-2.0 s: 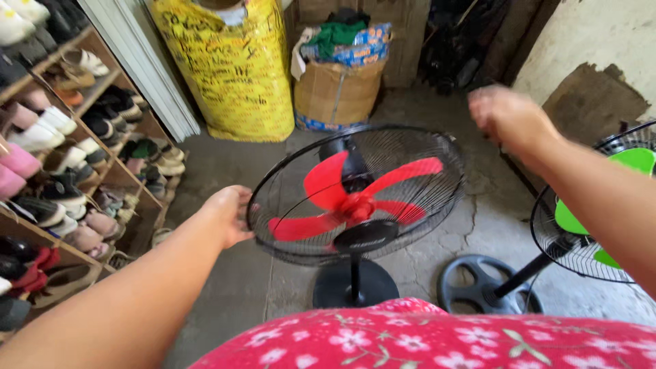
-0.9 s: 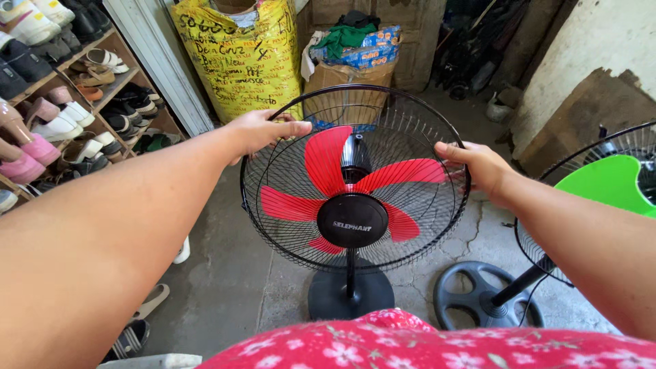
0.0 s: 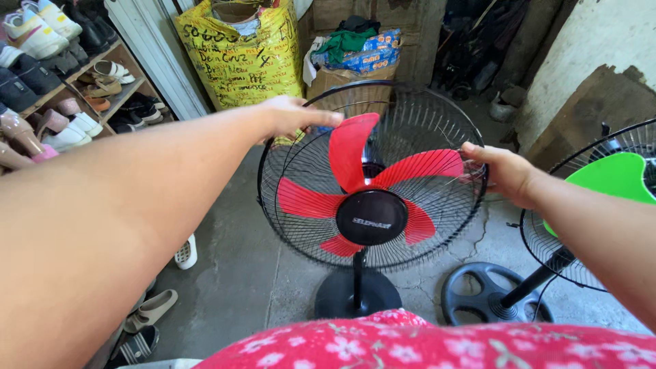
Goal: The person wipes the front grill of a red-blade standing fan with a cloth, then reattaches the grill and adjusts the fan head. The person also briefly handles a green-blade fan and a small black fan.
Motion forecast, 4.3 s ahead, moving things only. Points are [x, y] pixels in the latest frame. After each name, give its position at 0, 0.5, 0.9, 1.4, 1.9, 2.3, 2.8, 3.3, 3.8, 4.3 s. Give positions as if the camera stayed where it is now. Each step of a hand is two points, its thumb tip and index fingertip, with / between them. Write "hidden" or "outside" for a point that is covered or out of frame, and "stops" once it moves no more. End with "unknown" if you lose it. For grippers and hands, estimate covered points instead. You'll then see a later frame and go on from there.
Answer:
red-blade standing fan: [369, 203] [362, 214] [382, 213] [407, 216] [438, 220] [438, 229] [438, 202] [447, 220] [443, 220] [423, 215]
left hand: [338, 124]/[315, 123] [269, 213]/[240, 170] [293, 217]/[285, 186] [311, 207]/[303, 176] [353, 202]/[342, 167] [350, 194]/[341, 168] [354, 144]/[346, 140] [359, 171]/[349, 154] [349, 204]/[328, 159] [341, 212]/[308, 166]
right hand: [467, 145]/[453, 159] [456, 162]/[446, 154] [477, 147]/[467, 152] [523, 150]/[508, 157] [568, 171]/[549, 174] [569, 169]/[554, 182] [559, 129]/[554, 170] [580, 158]/[564, 178] [609, 212]/[595, 215] [624, 286]/[617, 261]

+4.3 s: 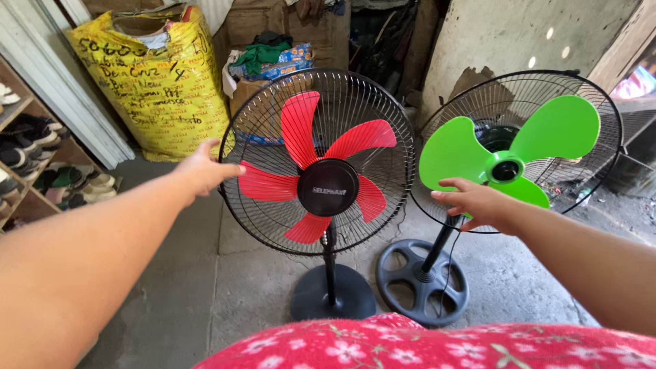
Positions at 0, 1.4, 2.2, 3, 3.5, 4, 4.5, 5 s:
red-blade standing fan: [326, 182] [339, 186] stops
left hand: [244, 172]/[216, 142] [464, 117]/[453, 116] [445, 242]/[434, 248] [419, 351]/[417, 327] outside outside outside unknown
right hand: [435, 193]/[441, 185] [627, 148]/[636, 129] [617, 160]/[637, 135] outside outside outside outside unknown

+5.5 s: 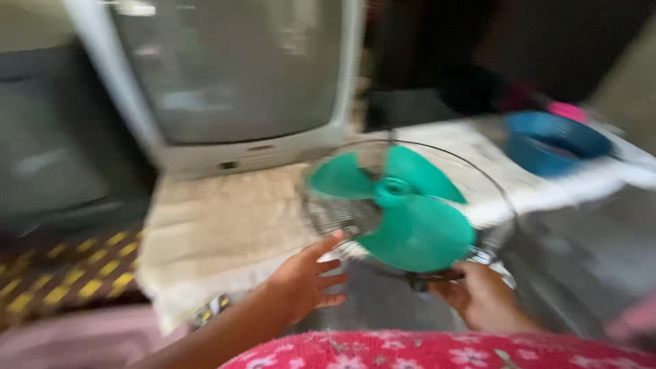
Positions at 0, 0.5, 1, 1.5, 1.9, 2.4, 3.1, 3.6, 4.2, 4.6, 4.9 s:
teal fan blade with wire grill: [405, 205] [412, 210] [436, 225] [436, 225] hidden hidden hidden hidden hidden hidden hidden
left hand: [330, 246]/[333, 252] [367, 259]/[370, 254] [361, 284]/[357, 289] outside outside unknown
right hand: [453, 264]/[445, 263] outside outside outside unknown

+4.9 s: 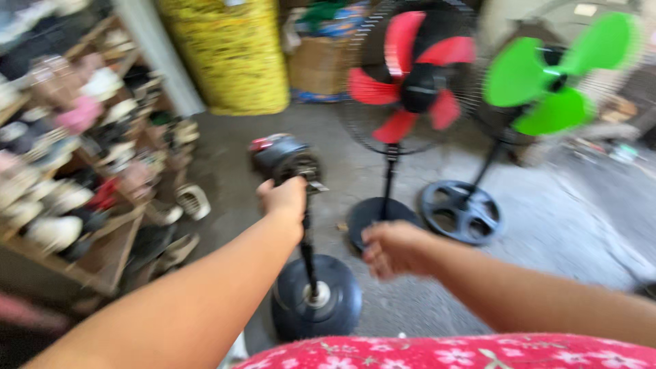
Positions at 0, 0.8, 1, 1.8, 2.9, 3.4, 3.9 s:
black fan stand with bare motor: [286, 164] [286, 164] [286, 164] [286, 164] [286, 164] [277, 174] [285, 173]
gray cloth: hidden hidden hidden [489, 273] [291, 91] [286, 145] [292, 140]
left hand: [304, 183]/[279, 181] outside outside [425, 242]/[412, 216] [254, 121]/[260, 125] [260, 141]/[231, 141] [254, 143]/[245, 140]
right hand: [367, 236]/[370, 250] outside outside outside [296, 41]/[292, 45] [273, 126]/[273, 149] [280, 123]/[279, 147]

